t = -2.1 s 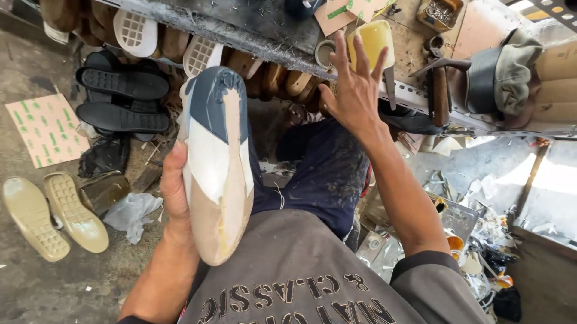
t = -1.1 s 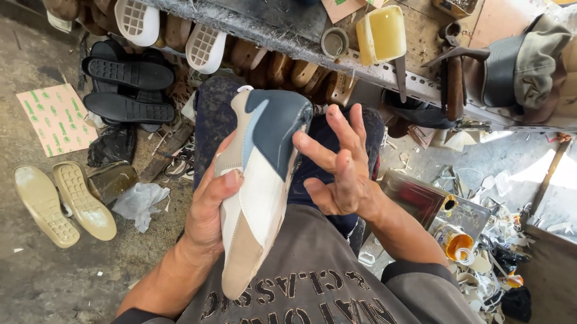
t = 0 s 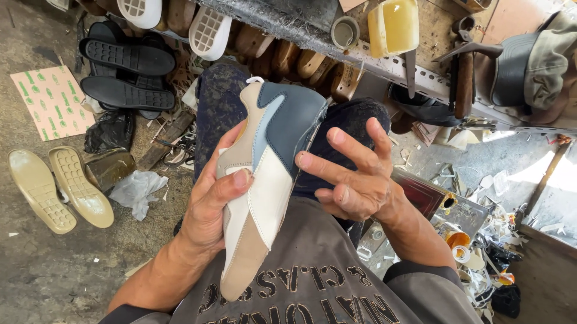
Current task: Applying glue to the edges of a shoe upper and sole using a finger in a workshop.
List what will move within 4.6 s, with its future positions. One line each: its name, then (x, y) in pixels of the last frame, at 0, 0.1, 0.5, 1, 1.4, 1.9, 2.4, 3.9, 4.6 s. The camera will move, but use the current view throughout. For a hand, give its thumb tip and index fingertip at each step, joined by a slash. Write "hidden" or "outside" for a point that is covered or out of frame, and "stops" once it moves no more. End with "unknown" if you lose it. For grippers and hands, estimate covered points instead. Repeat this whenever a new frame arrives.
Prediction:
navy, white and beige shoe upper on a last: (267, 180) (266, 180) (264, 179) (265, 179) (258, 180) (262, 185) (267, 182) (263, 175) (275, 168)
left hand: (245, 175)/(251, 123) (246, 177)/(251, 125) (244, 179)/(248, 123) (242, 184)/(245, 123) (237, 189)/(241, 123) (237, 203)/(245, 130) (259, 173)/(256, 125) (241, 158)/(252, 116) (266, 176)/(250, 115)
right hand: (325, 193)/(337, 189) (328, 197)/(336, 197) (330, 192)/(332, 199) (332, 173)/(353, 168) (336, 182)/(352, 178) (352, 180)/(385, 168) (358, 174)/(449, 196) (366, 199)/(460, 191) (346, 196)/(439, 205)

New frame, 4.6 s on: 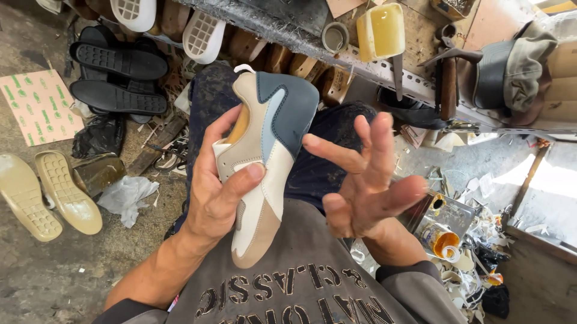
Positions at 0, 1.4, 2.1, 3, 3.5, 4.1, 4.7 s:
navy, white and beige shoe upper on a last: (266, 162) (238, 153) (257, 158) (277, 173) (274, 171) (270, 167) (265, 161)
left hand: (257, 168)/(241, 111) (209, 141)/(239, 125) (226, 153)/(257, 134) (250, 191)/(267, 147) (247, 191)/(266, 133) (241, 190)/(257, 146) (238, 183)/(243, 125)
right hand: (335, 189)/(421, 189) (323, 58)/(349, 16) (331, 185)/(371, 151) (323, 210)/(360, 199) (326, 209)/(372, 198) (307, 255)/(294, 230) (302, 249)/(338, 263)

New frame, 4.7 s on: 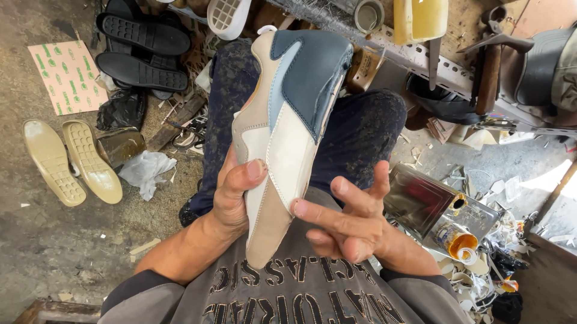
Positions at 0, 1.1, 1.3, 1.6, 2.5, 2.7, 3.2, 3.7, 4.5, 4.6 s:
navy, white and beige shoe upper on a last: (287, 142) (290, 148) (292, 150) (291, 149) (251, 92) (248, 92) (255, 91) (291, 127) (298, 139) (298, 140)
left hand: (258, 163)/(266, 104) (260, 162)/(282, 125) (267, 163)/(286, 116) (265, 167)/(282, 104) (220, 101)/(257, 78) (221, 95)/(257, 75) (234, 94)/(262, 67) (279, 130)/(288, 94) (281, 160)/(286, 114) (281, 162)/(286, 117)
right hand: (318, 236)/(359, 254) (357, 189)/(438, 177) (352, 195)/(441, 214) (335, 191)/(390, 226) (357, 41)/outside (354, 36)/outside (375, 57)/(423, 14) (318, 228)/(373, 210) (341, 237)/(388, 266) (345, 236)/(413, 249)

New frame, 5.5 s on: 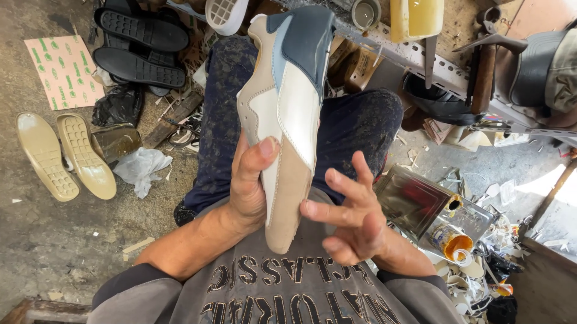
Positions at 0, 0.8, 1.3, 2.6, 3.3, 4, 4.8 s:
navy, white and beige shoe upper on a last: (285, 124) (287, 129) (283, 128) (285, 124) (294, 149) (297, 166) (299, 167)
left hand: (271, 142)/(290, 106) (271, 129)/(286, 100) (271, 123)/(274, 92) (272, 108)/(281, 96) (287, 130)/(284, 109) (289, 135)/(288, 146) (293, 133)/(289, 146)
right hand: (333, 245)/(380, 222) (333, 239)/(367, 214) (342, 253)/(344, 233) (342, 226)/(387, 191) (349, 239)/(385, 221) (339, 235)/(375, 231) (345, 231)/(351, 261)

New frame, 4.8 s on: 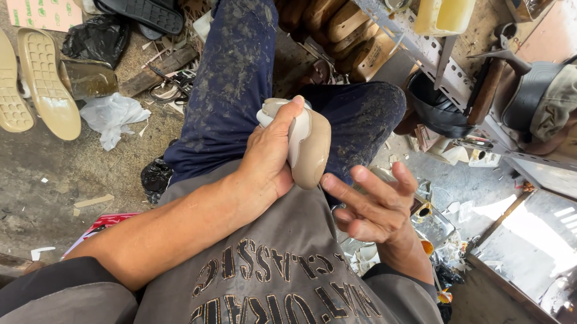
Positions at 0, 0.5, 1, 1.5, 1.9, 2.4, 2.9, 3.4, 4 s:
navy, white and beige shoe upper on a last: (299, 140) (301, 139) (300, 139) (299, 137) (297, 133) (303, 118) (309, 117) (311, 116) (315, 156)
left hand: (304, 99)/(291, 117) (305, 99)/(295, 116) (307, 99)/(291, 116) (305, 96)/(288, 108) (303, 95)/(288, 97) (299, 106)/(298, 75) (302, 117)/(302, 77) (303, 121)/(308, 84) (283, 118)/(339, 137)
right hand: (341, 210)/(350, 237) (352, 219)/(371, 227) (342, 216)/(354, 227) (341, 213)/(369, 215) (339, 221)/(377, 219) (336, 236)/(371, 228) (336, 224)/(368, 214) (340, 216)/(377, 203) (406, 74)/(427, 43)

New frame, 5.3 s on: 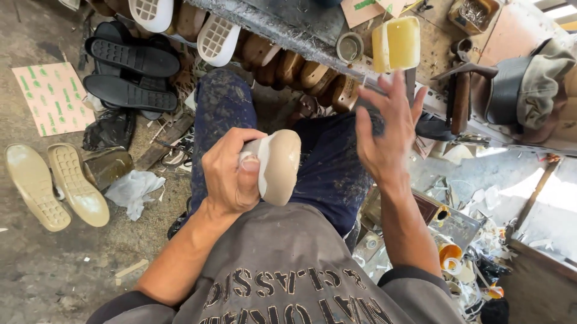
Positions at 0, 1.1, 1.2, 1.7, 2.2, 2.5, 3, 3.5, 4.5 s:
navy, white and beige shoe upper on a last: (272, 165) (292, 200) (292, 202) (290, 198) (290, 198) (282, 192) (215, 182) (278, 183) (249, 161)
left hand: (251, 160)/(264, 141) (275, 193)/(286, 170) (272, 195)/(283, 173) (268, 188)/(285, 175) (268, 190)/(284, 176) (257, 184)/(282, 173) (229, 176)/(234, 162) (243, 178)/(279, 171) (219, 145)/(261, 141)
right hand: (358, 109)/(392, 77) (355, 242)/(403, 240) (361, 245)/(394, 241) (353, 237)/(384, 235) (349, 243)/(384, 239) (318, 263)/(349, 247) (370, 176)/(407, 142) (354, 89)/(410, 52) (352, 77)/(384, 40)

